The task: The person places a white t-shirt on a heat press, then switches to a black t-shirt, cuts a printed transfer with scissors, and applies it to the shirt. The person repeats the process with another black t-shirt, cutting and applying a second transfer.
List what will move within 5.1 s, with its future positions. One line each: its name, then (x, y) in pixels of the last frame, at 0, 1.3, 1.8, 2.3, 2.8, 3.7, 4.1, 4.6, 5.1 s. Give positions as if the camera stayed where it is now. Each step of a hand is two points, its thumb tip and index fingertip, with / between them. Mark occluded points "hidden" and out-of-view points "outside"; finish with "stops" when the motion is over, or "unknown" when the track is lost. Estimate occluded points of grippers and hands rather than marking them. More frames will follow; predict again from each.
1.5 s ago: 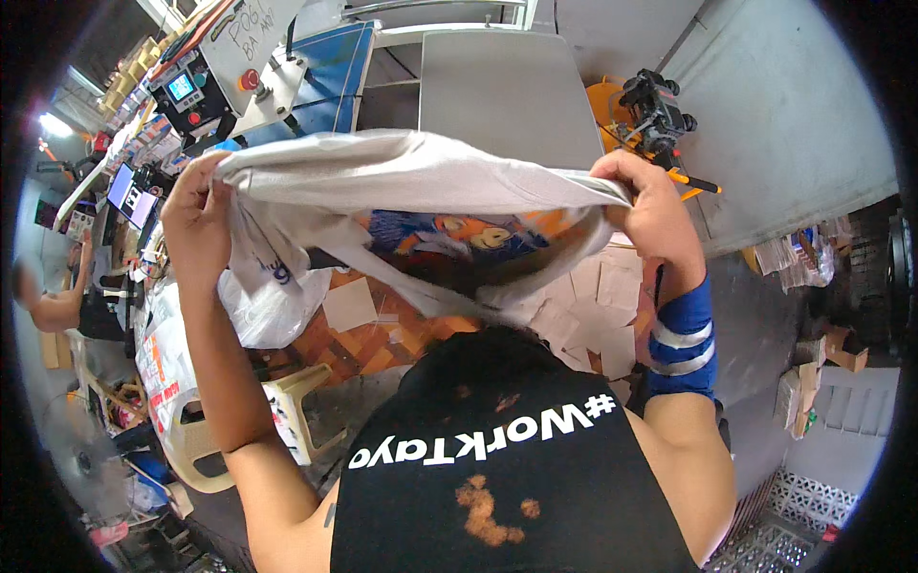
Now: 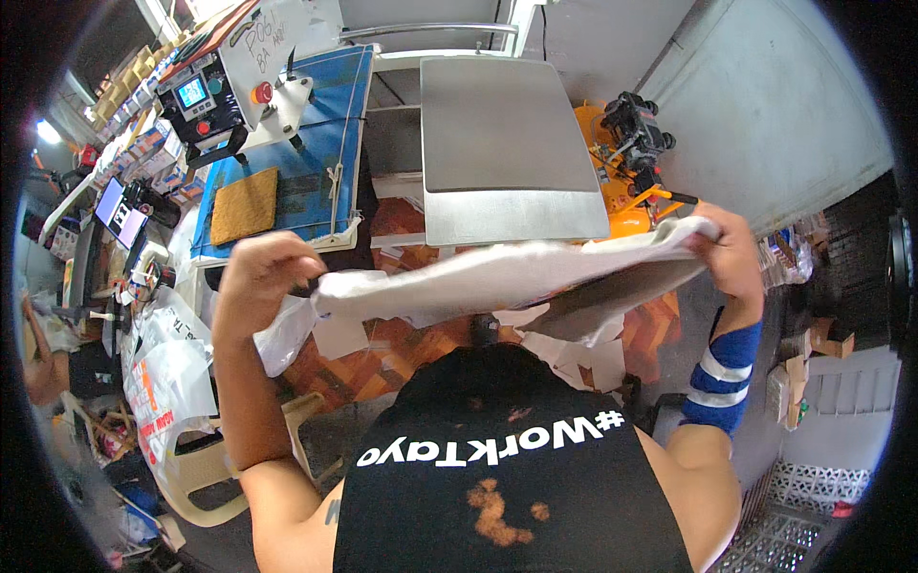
white t-shirt with monkey print: (509, 282) (512, 253) (513, 125) (483, 176) (493, 164) (493, 167) (493, 160) stops
left hand: (335, 262)/(333, 256) (320, 243)/(320, 236) (343, 22)/(339, 18) (374, 64)/(374, 69) (479, 78)/(481, 67) (476, 77)/(480, 72) (451, 107)/(434, 90) (410, 229)/(419, 238) (398, 226)/(395, 230)
right hand: (671, 233)/(675, 227) (688, 244)/(680, 234) (673, 53)/(670, 56) (574, 76)/(574, 76) (497, 79)/(501, 66) (496, 72)/(500, 66) (527, 95)/(542, 83) (598, 220)/(583, 229) (608, 225)/(605, 234)

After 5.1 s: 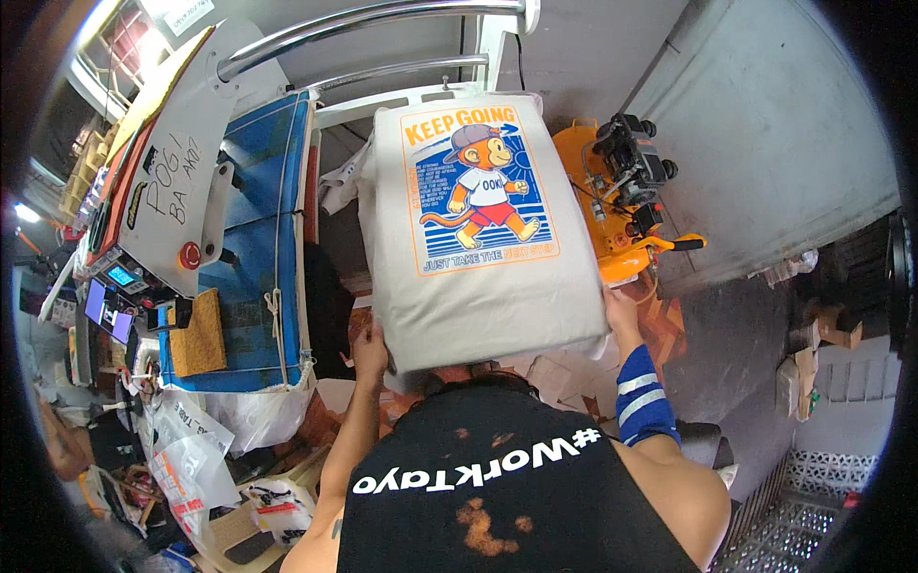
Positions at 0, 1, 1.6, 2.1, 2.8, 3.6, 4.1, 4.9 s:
white t-shirt with monkey print: (480, 226) (213, 243) stops
black t-shirt: (324, 308) (324, 308) (324, 308) (324, 308) (324, 308) (324, 308) (291, 305) (257, 325)
sliding heat press head with blue plate: (215, 215) (213, 217) (248, 225) (356, 193) (494, 165) (472, 184) (438, 162) (438, 162)
small red rubber pad: hidden hidden hidden hidden hidden (391, 264) (456, 253) (456, 253)
left hand: (377, 323)/(376, 322) (181, 281)/(151, 292) (246, 289)/(209, 289) (251, 379)/(234, 366) (229, 243)/(228, 229) (353, 250)/(368, 242) (211, 261)/(211, 253) (160, 310)/(159, 302)
right hand: (604, 286)/(601, 293) (470, 303)/(478, 264) (490, 349)/(488, 335) (385, 250)/(443, 164) (582, 158)/(636, 159) (577, 163)/(624, 158) (344, 235)/(347, 227) (338, 265)/(342, 263)

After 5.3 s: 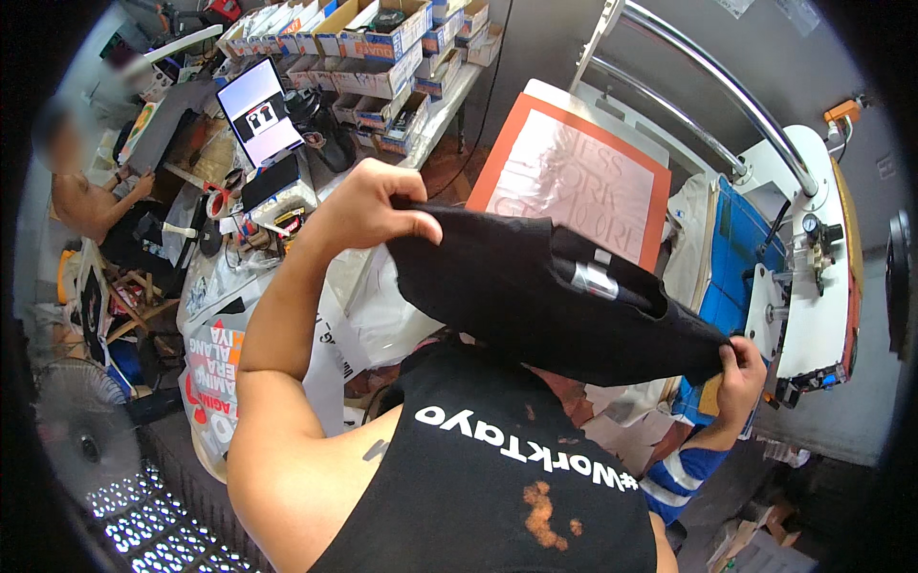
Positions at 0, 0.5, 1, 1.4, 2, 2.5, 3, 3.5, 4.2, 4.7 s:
black t-shirt: (545, 304) (544, 299) (643, 179) (591, 204) (605, 192) (579, 226) (576, 243) (575, 255) (577, 255) (558, 252)
left hand: (437, 229)/(415, 209) (364, 219)/(368, 207) (488, 53)/(481, 54) (501, 76)/(495, 80) (583, 140)/(586, 123) (439, 251)/(433, 233) (384, 269)/(384, 271) (390, 256)/(399, 264) (391, 253)/(401, 258) (398, 261)/(402, 267)
right hand: (726, 348)/(728, 347) (727, 374)/(728, 371) (738, 186)/(741, 185) (682, 171)/(680, 174) (601, 153)/(619, 142) (623, 330)/(626, 322) (633, 366)/(630, 365) (622, 372)/(628, 364) (640, 360)/(632, 356) (643, 365)/(635, 362)

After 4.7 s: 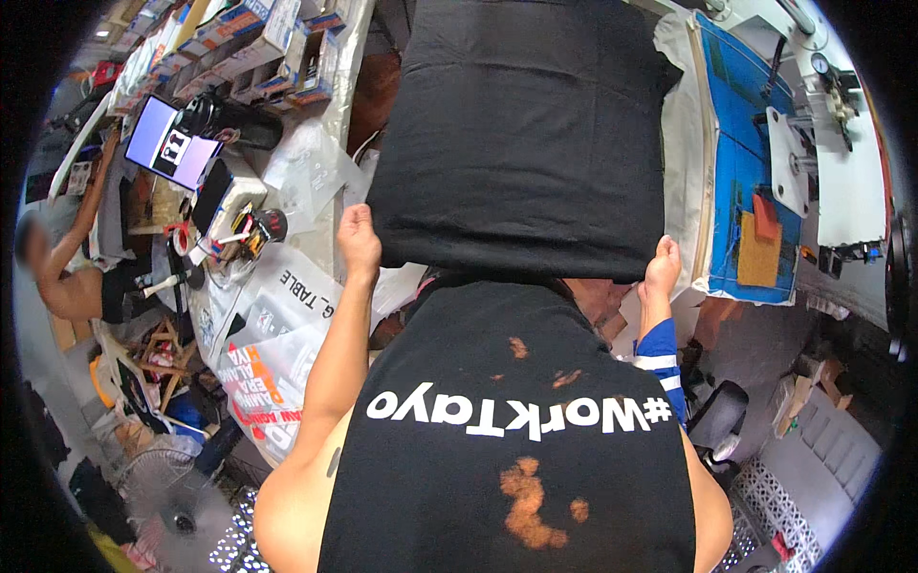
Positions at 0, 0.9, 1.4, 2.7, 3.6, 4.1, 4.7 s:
black t-shirt: (524, 136) (522, 115) stops
left hand: (362, 206)/(370, 210) (391, 113)/(423, 122) (376, 24)/(359, 29) outside (387, 1)/(382, 10) (360, 19)/(376, 22) (370, 27)/(385, 25)
right hand: (664, 234)/(655, 232) (650, 143)/(625, 153) (657, 79)/(673, 95) (632, 15)/(637, 23) (661, 51)/(665, 70) (666, 63)/(657, 64) (672, 74)/(664, 74)

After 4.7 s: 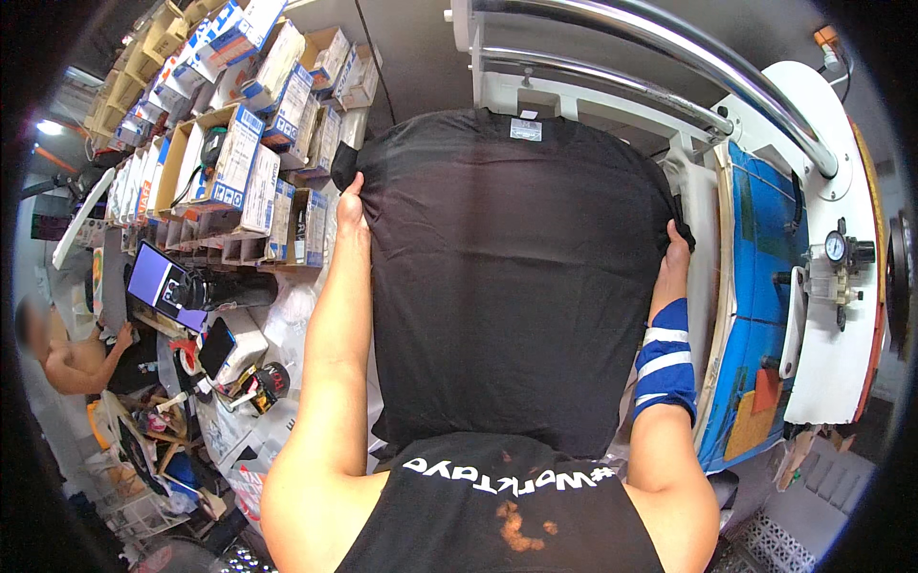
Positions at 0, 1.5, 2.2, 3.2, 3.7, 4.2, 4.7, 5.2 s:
black t-shirt: (509, 272) (510, 294) (513, 300) (506, 331) stops
black-handled scissors: hidden hidden hidden hidden hidden hidden (630, 415) (562, 442)
translucent transfer sheet with lettering: hidden (279, 517) (279, 517) (279, 517) (287, 520) (294, 505) outside (519, 382)
left hand: (359, 170)/(376, 166) (362, 384)/(367, 386) (361, 378)/(371, 373) (450, 454)/(448, 447) (299, 467)/(295, 453) (279, 474)/(273, 461) (276, 471)/(261, 462) (492, 346)/(477, 310)
right hand: (670, 215)/(662, 210) (636, 391)/(627, 387) (617, 389)/(612, 382) unknown

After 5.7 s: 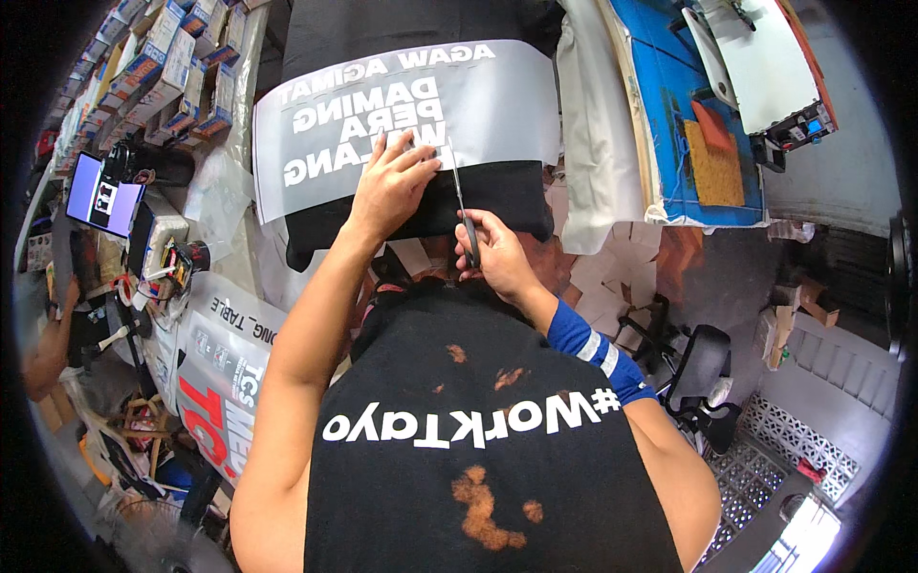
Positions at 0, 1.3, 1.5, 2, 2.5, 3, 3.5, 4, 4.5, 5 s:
black-handled scissors: (465, 215) (465, 182) (461, 178) (458, 170) (453, 198) (476, 239) (475, 214) (407, 233) (406, 224) (403, 220)
translucent transfer sheet with lettering: (404, 122) (393, 140) (388, 137) (381, 144) (388, 116) (369, 123) (346, 124) (344, 133) stops
left hand: (428, 176)/(436, 158) (435, 190)/(446, 176) (434, 188)/(443, 176) (430, 192)/(436, 177) (388, 149)/(358, 113) (376, 168)/(366, 123) (383, 150)/(387, 123) (380, 175)/(384, 166) stops
right hand: (456, 228)/(456, 217) (454, 188)/(452, 186) (453, 183)/(449, 184) (447, 173)/(447, 169) (451, 209)/(446, 206) (462, 239)/(460, 213) (460, 250)/(473, 220) (399, 248)/(404, 235) (399, 230)/(401, 221) (396, 229)/(399, 220)

